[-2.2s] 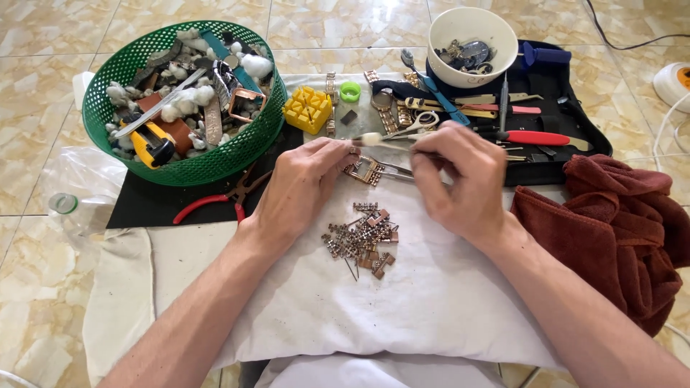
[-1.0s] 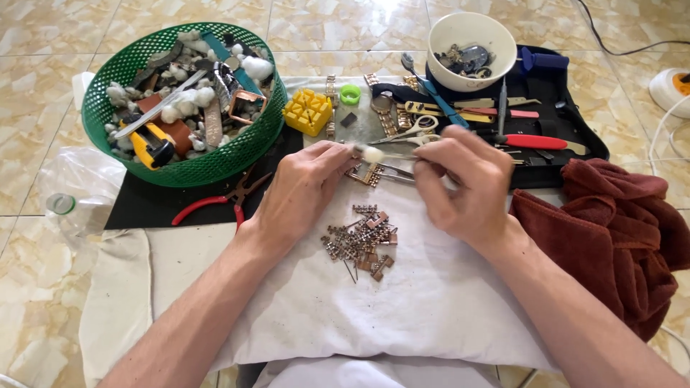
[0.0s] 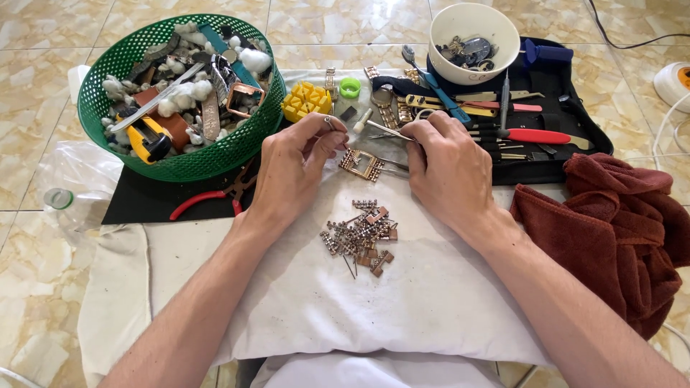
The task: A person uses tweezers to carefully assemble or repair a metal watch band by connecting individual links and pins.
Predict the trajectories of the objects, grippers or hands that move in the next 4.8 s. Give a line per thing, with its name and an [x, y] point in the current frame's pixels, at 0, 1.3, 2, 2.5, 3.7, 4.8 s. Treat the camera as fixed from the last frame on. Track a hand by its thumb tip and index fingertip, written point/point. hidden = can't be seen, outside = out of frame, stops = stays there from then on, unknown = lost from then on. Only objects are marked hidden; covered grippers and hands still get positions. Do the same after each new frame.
small white-headed watchmaker's hammer: [392, 131] [375, 130] stops
thin metal pin punch: [335, 129] [321, 122] [321, 120] [309, 115] [320, 120] [344, 138]
left hand: [338, 133]/[345, 133] [314, 113]/[320, 114] [318, 114]/[324, 112] [307, 108]/[311, 106] [315, 111]/[325, 108] [346, 138]/[353, 132]
right hand: [411, 143]/[405, 134] [356, 137]/[356, 133] [352, 134]/[354, 137] [354, 133]/[349, 131] [362, 177]/[372, 147] [377, 177]/[377, 155]

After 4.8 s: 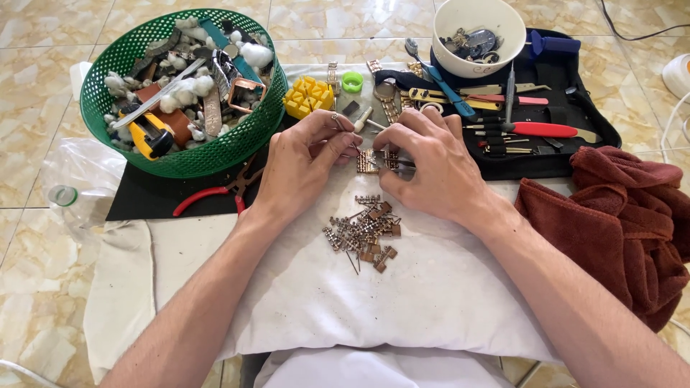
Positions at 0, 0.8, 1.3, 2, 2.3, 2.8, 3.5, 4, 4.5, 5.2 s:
small white-headed watchmaker's hammer: [377, 125] [377, 125] [377, 125] [377, 125] [377, 125] [377, 125] [392, 130] [402, 109] [417, 139] [422, 152]
thin metal pin punch: [346, 133] [345, 131] [347, 132] [348, 134] [349, 134] [358, 142] [361, 144] [359, 142] [367, 150] [371, 155]
left hand: [348, 133]/[355, 127] [347, 133]/[353, 128] [351, 134]/[356, 131] [348, 137]/[355, 134] [348, 136]/[355, 134] [359, 146]/[363, 142] [361, 145]/[363, 145] [358, 146]/[362, 143] [363, 149]/[369, 153] [363, 153]/[371, 155]
right hand: [379, 172]/[380, 150] [380, 173]/[380, 151] [379, 174]/[380, 150] [378, 174]/[380, 150] [379, 174]/[380, 149] [389, 173]/[382, 149] [413, 141]/[413, 136] [422, 126]/[422, 123] [438, 144]/[431, 152] [449, 145]/[445, 160]

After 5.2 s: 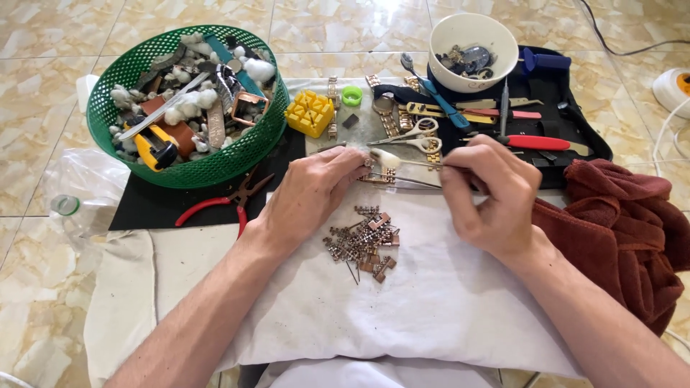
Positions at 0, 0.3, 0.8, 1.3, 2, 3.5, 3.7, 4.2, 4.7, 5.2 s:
small white-headed watchmaker's hammer: [418, 163] [410, 168] [423, 143] [416, 134] [417, 132] [413, 135] [414, 134] [411, 135] stops
thin metal pin punch: [369, 165] [365, 161] [354, 150] [343, 141] [340, 135] [326, 127] [339, 139] [345, 144] [344, 145] [348, 150]
left hand: [361, 162]/[369, 165] [358, 161]/[369, 165] [357, 154]/[361, 152] [345, 141]/[349, 141] [342, 140]/[340, 138] [330, 128]/[333, 126] [343, 143]/[346, 132] [346, 149]/[349, 141] [343, 148]/[350, 143] [345, 154]/[353, 147]
right hand: [445, 156]/[441, 170] [433, 162]/[431, 177] [449, 145]/[440, 158] [446, 144]/[439, 149] [446, 144]/[439, 149] [441, 146]/[436, 150] stops

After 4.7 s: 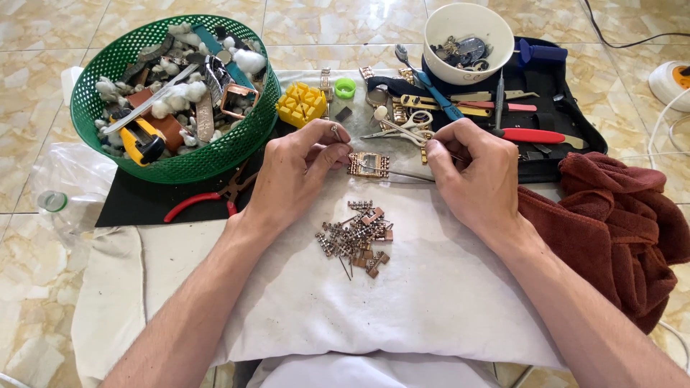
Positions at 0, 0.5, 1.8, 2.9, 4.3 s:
small white-headed watchmaker's hammer: [408, 131] [407, 133] [406, 133] [404, 167] [413, 169]
thin metal pin punch: [342, 140] [346, 144] [346, 145] [358, 162] [357, 160]
left hand: [340, 143]/[347, 137] [343, 149]/[350, 142] [347, 148]/[353, 145] [347, 160]/[360, 165] [346, 158]/[356, 165]
right hand: [437, 143]/[430, 144] [436, 145]/[430, 148] [436, 143]/[430, 146] [428, 163]/[426, 175] [435, 161]/[437, 174]

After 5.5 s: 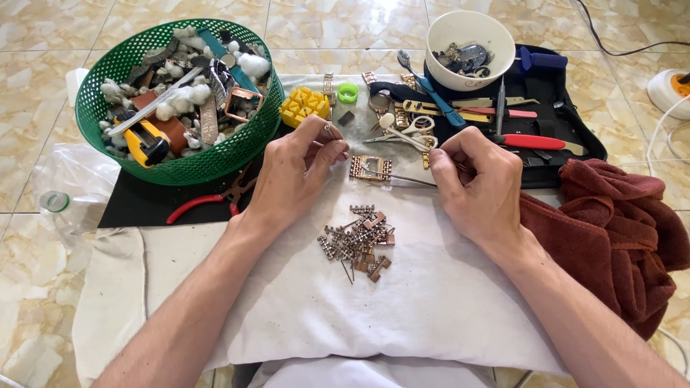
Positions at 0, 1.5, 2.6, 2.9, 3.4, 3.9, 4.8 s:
thin metal pin punch: [336, 140] [343, 144] [349, 150] [350, 149] [357, 158] [352, 151] [353, 152]
left hand: [339, 142]/[339, 142] [348, 148]/[349, 145] [353, 152]/[356, 152] [353, 150]/[358, 150] [358, 158]/[362, 160] [356, 156]/[359, 155] [355, 156]/[356, 154]

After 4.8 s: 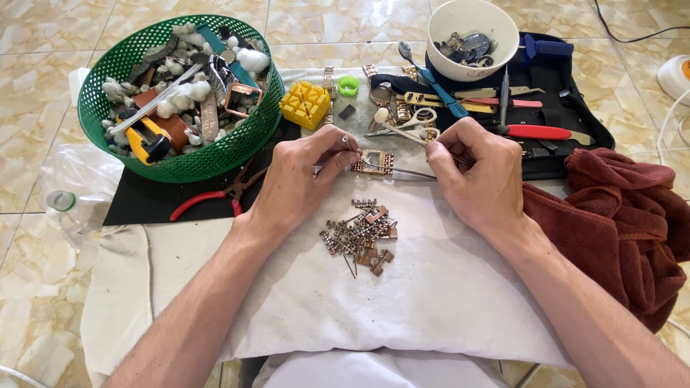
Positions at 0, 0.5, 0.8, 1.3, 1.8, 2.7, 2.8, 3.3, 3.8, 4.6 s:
small white-headed watchmaker's hammer: [409, 134] [408, 134] [411, 138] [409, 158] [407, 162] [412, 160] [408, 159] [408, 162] [409, 163] [407, 135]
thin metal pin punch: [351, 148] [352, 148] [358, 154] [364, 157] [360, 158] [363, 158] [363, 156] [360, 156] [359, 155] [343, 141]
left hand: [354, 152]/[355, 149] [354, 151]/[356, 151] [359, 153]/[361, 155] [359, 156]/[365, 162] [358, 159]/[364, 166] [358, 157]/[365, 161] [357, 158]/[366, 161] [356, 157]/[364, 159] [357, 158]/[364, 159] [350, 149]/[352, 143]
right hand: [436, 143]/[436, 149] [435, 143]/[436, 149] [438, 143]/[438, 151] [435, 156]/[435, 166] [434, 157]/[434, 171] [437, 154]/[443, 168] [431, 155]/[437, 172] [430, 158]/[436, 171] [431, 163]/[438, 172] [434, 143]/[435, 154]

